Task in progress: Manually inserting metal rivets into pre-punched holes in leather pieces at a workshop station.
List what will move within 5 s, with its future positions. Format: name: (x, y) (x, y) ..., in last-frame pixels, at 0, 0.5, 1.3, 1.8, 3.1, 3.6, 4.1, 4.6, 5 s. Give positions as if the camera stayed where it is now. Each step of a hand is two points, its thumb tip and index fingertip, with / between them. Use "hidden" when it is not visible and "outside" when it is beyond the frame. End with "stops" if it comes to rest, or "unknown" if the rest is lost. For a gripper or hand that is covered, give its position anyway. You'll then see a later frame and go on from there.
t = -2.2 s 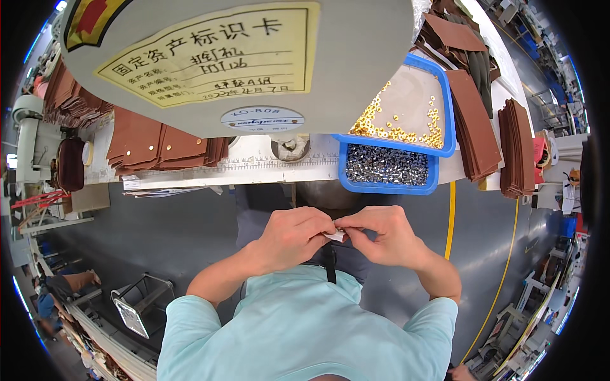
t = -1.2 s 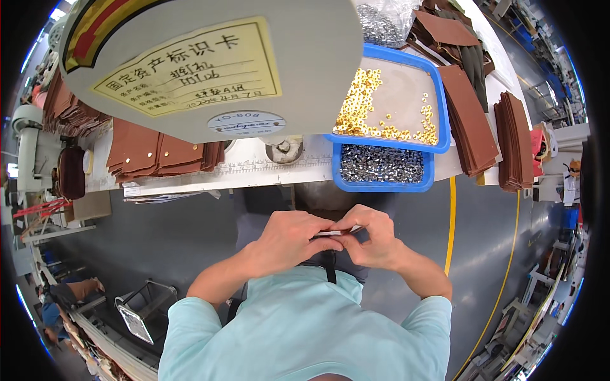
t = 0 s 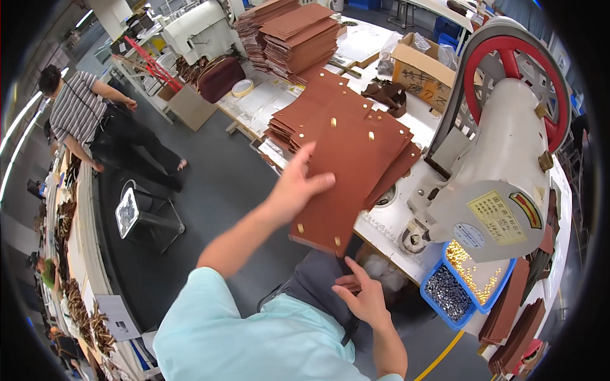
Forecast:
brown leather piece: (335, 186) (380, 159) (369, 157) stops
brown leather piece: (507, 300) (507, 300) hidden hidden (378, 299) (374, 308) (396, 305) (397, 309) (400, 319)
left hand: (336, 177)/(332, 147) (363, 143)/(368, 121) (378, 227)/(382, 214) (413, 326)/(430, 304) (400, 273)/(410, 268) (404, 286)/(415, 280) (412, 301)/(417, 295) (415, 306)/(421, 299) (412, 312)/(413, 304)
right hand: (340, 283)/(345, 266) (372, 319)/(380, 306) (497, 311)/(517, 299) (509, 350)/(516, 344) (471, 273)/(472, 269) (411, 291)/(415, 287) (428, 298)/(432, 289) (445, 287)/(449, 281) (452, 293)/(455, 288)

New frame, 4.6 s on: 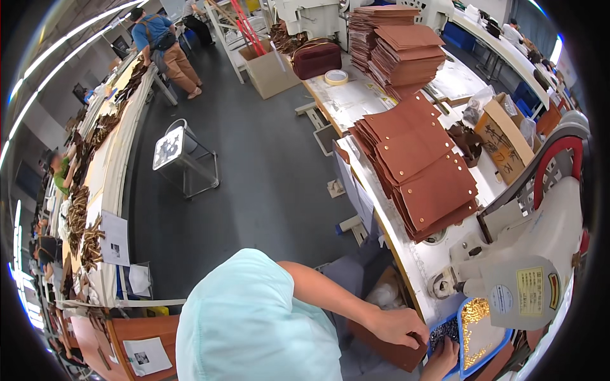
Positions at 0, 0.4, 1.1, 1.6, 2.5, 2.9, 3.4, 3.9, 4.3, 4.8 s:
brown leather piece: (389, 345) (392, 354) (402, 334) (399, 327) (389, 349) (394, 344) (395, 336) (401, 341) (398, 344) (390, 348)
left hand: (414, 348)/(421, 344) (409, 352)/(412, 346) (384, 347)/(391, 349) (383, 344)/(389, 344) (383, 340)/(394, 346) (389, 344)/(402, 343) (390, 341)/(409, 334) (404, 326)/(418, 322) (400, 334)/(408, 333) (397, 337)/(402, 338)
right hand: (442, 342)/(447, 338) (443, 351)/(448, 347) (391, 355)/(393, 349) (387, 351)/(389, 344) (384, 347)/(393, 344) (386, 347)/(394, 344) (412, 347)/(421, 344) (467, 328)/(468, 325) (411, 350)/(417, 349) (401, 349)/(407, 348)

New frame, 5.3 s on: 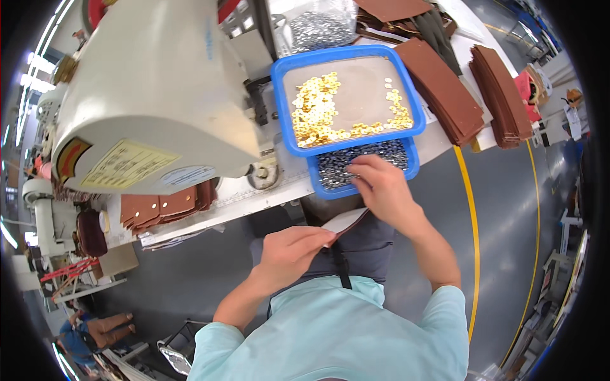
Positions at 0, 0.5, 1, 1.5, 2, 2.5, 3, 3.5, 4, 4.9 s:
brown leather piece: (341, 226) (330, 234) (328, 235) (330, 243) (322, 248) (320, 248) (325, 249) (317, 247) (324, 202) (320, 221)
left hand: (323, 243)/(332, 233) (319, 257)/(322, 254) (318, 256)/(321, 253) (320, 258)/(319, 256) (321, 259)/(322, 259) (320, 258)/(321, 256) (318, 251)/(317, 245) (334, 255)/(326, 225) (277, 256)/(258, 233) (301, 216)/(298, 201)
right hand: (354, 182)/(351, 173) (355, 166)/(354, 165) (360, 188)/(358, 184) (342, 225)/(340, 224) (332, 252)/(328, 252) (329, 252)/(324, 252) (326, 266)/(322, 243) (321, 249)/(321, 240) (387, 79)/(387, 73) (389, 74)/(386, 68)

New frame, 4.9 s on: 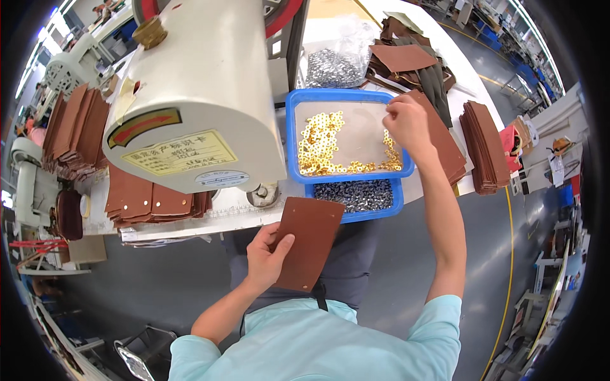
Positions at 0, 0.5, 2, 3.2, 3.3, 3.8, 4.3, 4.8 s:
brown leather piece: (307, 244) (317, 263) (330, 254) (304, 254) (301, 251) (296, 251) (326, 266) (319, 268)
left hand: (291, 237)/(288, 223) (318, 234)/(319, 214) (318, 258)/(321, 243) (314, 275)/(317, 271) (314, 275)/(317, 274) (312, 274)/(314, 274) (312, 269)/(316, 261) (321, 275)/(323, 249)
right hand: (388, 120)/(386, 115) (335, 228)/(331, 222) (336, 236)/(334, 226) (331, 262)/(329, 260) (328, 270)/(326, 268) (324, 269)/(323, 269) (319, 281)/(320, 262) (319, 270)/(320, 265)

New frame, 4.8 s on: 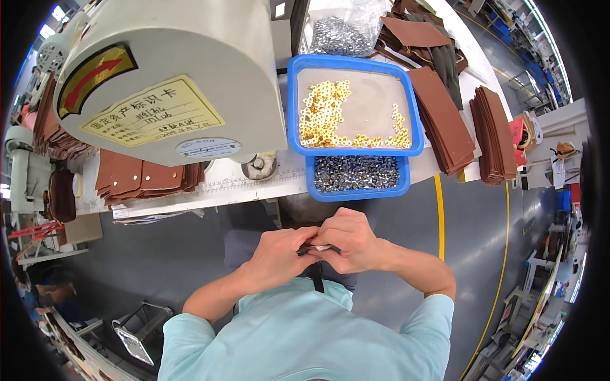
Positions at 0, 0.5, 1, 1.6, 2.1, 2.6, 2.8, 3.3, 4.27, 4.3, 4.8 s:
brown leather piece: (317, 249) (305, 231) (295, 230) (290, 232) (302, 243) (292, 231) (293, 241) (297, 241) (311, 254) (312, 253) (315, 246)
left hand: (319, 256)/(322, 228) (298, 234)/(310, 208) (287, 225)/(284, 194) (289, 220)/(300, 208) (308, 238)/(314, 224) (296, 251)/(299, 249) (292, 258)/(296, 258) (300, 262)/(303, 259) (297, 258)/(303, 255) (297, 257)/(302, 252) (313, 253)/(313, 235)
right hand: (317, 251)/(318, 246) (363, 136)/(366, 129) (356, 137)/(356, 134) (326, 200)/(325, 195) (318, 225)/(320, 216) (343, 178)/(339, 171) (344, 177)/(341, 171) (318, 251)/(310, 249) (320, 256)/(310, 248) (319, 254)/(309, 247) (313, 242)/(309, 234)

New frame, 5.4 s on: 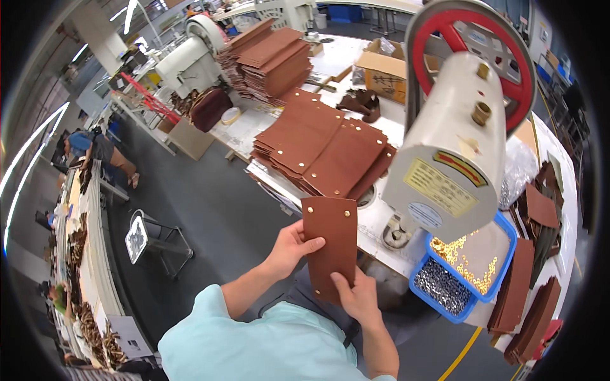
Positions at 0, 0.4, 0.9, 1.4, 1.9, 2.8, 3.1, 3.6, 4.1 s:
brown leather piece: (330, 248) (298, 126) (315, 149) stops
brown leather piece: (513, 284) (513, 284) (513, 284) (516, 283) (483, 309) (384, 306) (383, 310) (387, 307) (392, 304)
left hand: (320, 234)/(323, 216) (303, 102)/(308, 97) (314, 190)/(316, 185) (349, 308)/(352, 302) (393, 321)/(413, 296) (394, 274)/(399, 276) (394, 279)/(400, 280) (398, 277)/(406, 276) (399, 277)/(406, 275)
right hand: (334, 276)/(340, 265) (332, 310)/(338, 292) (506, 304)/(519, 300) (501, 296)/(524, 288) (461, 329)/(468, 319) (450, 289)/(452, 288) (466, 265)/(467, 262) (471, 260)/(470, 260) (472, 261)/(473, 260)

